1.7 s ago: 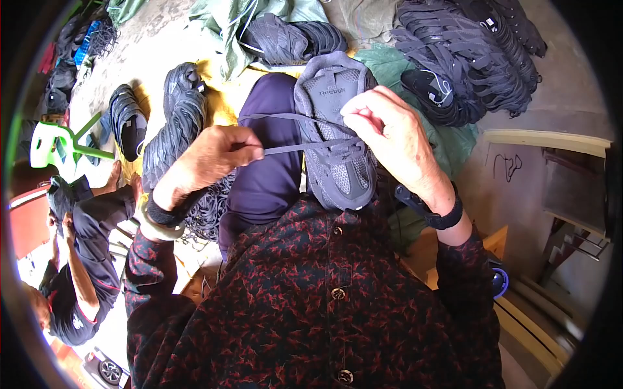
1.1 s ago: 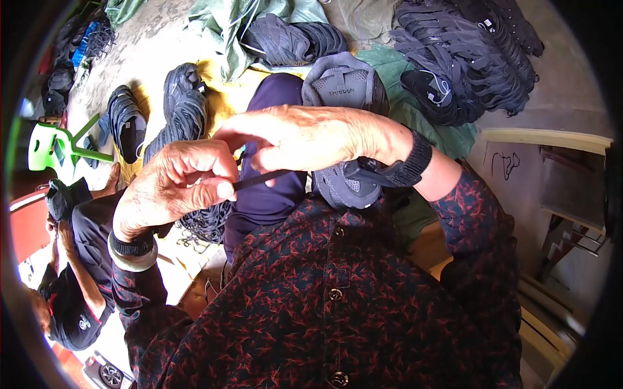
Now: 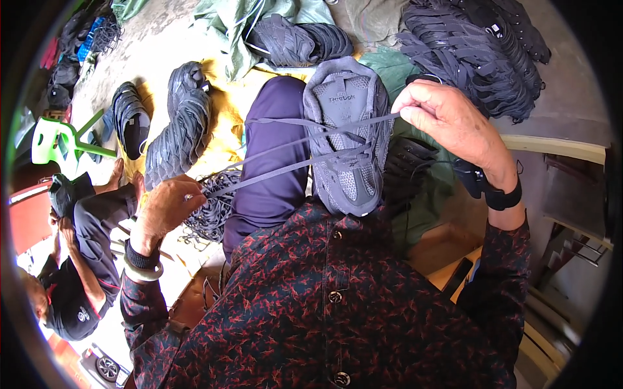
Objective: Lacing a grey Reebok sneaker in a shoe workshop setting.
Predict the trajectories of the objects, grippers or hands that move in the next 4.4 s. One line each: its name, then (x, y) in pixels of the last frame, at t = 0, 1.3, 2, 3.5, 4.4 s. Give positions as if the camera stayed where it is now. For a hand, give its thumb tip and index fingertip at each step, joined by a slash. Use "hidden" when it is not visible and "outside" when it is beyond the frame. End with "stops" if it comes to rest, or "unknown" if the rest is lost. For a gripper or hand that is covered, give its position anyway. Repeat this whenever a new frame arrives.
grey flat shoelace: (311, 156) (333, 140) (329, 151) (321, 134) (347, 139)
left hand: (202, 200)/(201, 196) (328, 151)/(322, 142) (324, 162)/(317, 165) (325, 160)/(310, 161) (311, 151)/(312, 134)
right hand: (405, 112)/(407, 112) (348, 138)/(348, 137) (347, 152)/(347, 147) (338, 149)/(341, 144) (476, 54)/(464, 53)

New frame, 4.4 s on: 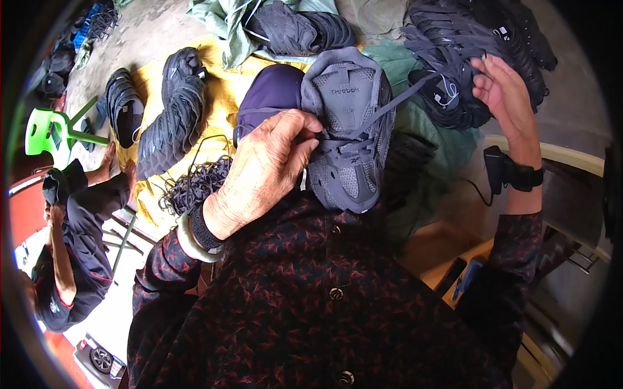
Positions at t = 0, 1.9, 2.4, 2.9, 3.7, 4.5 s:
left hand: (313, 147)/(315, 129) (328, 181)/(319, 155) (328, 159)/(307, 135) (325, 153)/(306, 137) (286, 127)/(290, 119) (294, 118)/(300, 108)

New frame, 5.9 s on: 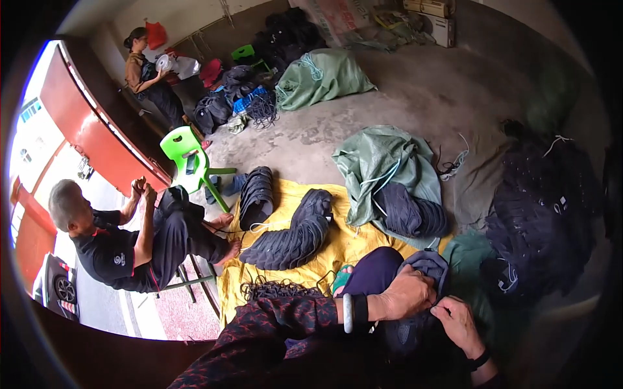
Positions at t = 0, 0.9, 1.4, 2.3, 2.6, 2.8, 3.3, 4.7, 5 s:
grey flat shoelace: hidden (394, 293) (394, 297) (408, 304) (410, 303) (412, 303) (412, 301) (410, 305) (403, 300)
left hand: (424, 306)/(425, 304) (268, 221)/(266, 222) (322, 258)/(322, 257) (399, 283)/(391, 279) (401, 285)/(392, 282) (403, 289)/(392, 285) (401, 296)/(391, 294) (396, 298)/(390, 296) (384, 288)/(379, 288)

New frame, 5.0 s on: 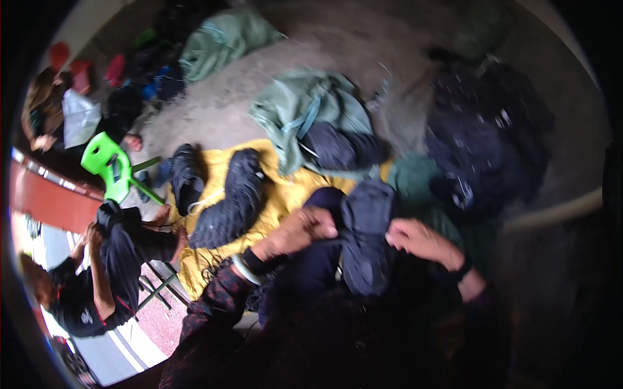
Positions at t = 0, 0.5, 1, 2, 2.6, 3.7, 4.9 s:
grey flat shoelace: (360, 239) (351, 234) (355, 235) (365, 237) (361, 237) (358, 234) (342, 238)
left hand: (335, 232)/(331, 234) (283, 222)/(279, 225) (301, 225)/(299, 221) (334, 230)/(328, 234) (294, 223)/(290, 224) (301, 217)/(296, 210) (258, 249)/(256, 253)
right hand: (389, 237)/(396, 242) (391, 239)/(395, 245) (407, 236)/(405, 240) (400, 234)/(395, 231) (386, 245)/(388, 237) (396, 240)/(394, 234) (379, 220)/(376, 216)

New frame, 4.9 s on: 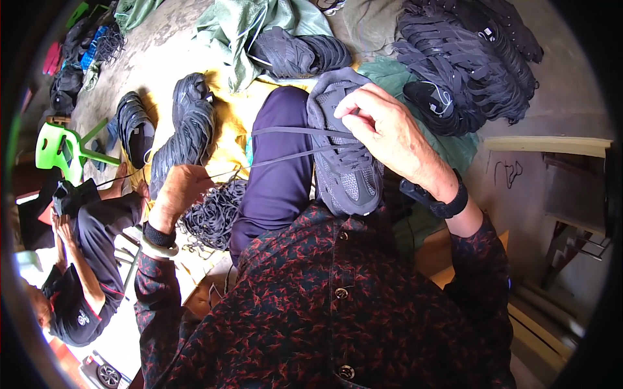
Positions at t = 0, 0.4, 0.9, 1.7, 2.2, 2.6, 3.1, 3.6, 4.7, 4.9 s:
grey flat shoelace: (307, 149) (273, 147) (223, 157) (292, 144) (305, 152) (327, 140) (324, 139) (323, 137) (327, 144) (337, 144)
left hand: (211, 180)/(210, 186) (177, 157)/(177, 157) (171, 130)/(181, 106) (182, 180)/(188, 168) (223, 205)/(223, 184) (322, 146)/(323, 137) (314, 149)/(313, 150) (320, 158)/(318, 155) (326, 154)/(315, 151) (316, 154)/(309, 149)
right hand: (349, 117)/(345, 111) (315, 114)/(314, 109) (192, 131)/(188, 127) (368, 123)/(371, 126) (354, 139)/(357, 137) (336, 140)/(339, 135) (344, 141)/(350, 141) (343, 141)/(348, 142) (343, 143)/(344, 140) (371, 124)/(373, 125)

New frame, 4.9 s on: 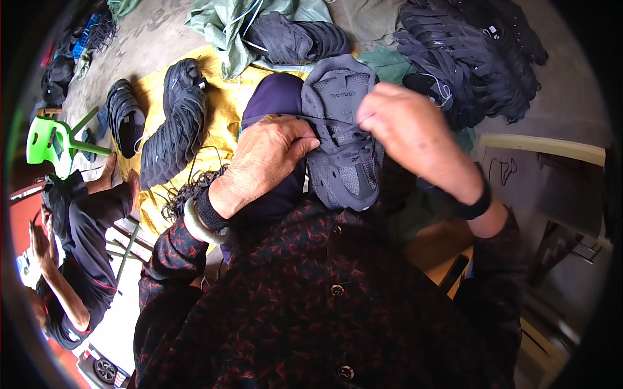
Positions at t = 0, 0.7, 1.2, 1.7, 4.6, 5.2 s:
grey flat shoelace: (338, 136) (345, 129) (343, 130) (344, 129) (352, 131) (332, 138)
left hand: (315, 146)/(307, 140) (310, 164)/(304, 152) (293, 164)/(292, 156) (307, 153)/(308, 159) (302, 132)/(298, 119) (271, 146)/(261, 150)
right hand: (375, 117)/(378, 117) (450, 53)/(435, 47) (438, 50)/(424, 40) (446, 53)/(432, 46) (555, 75)/(552, 69) (383, 120)/(381, 119)

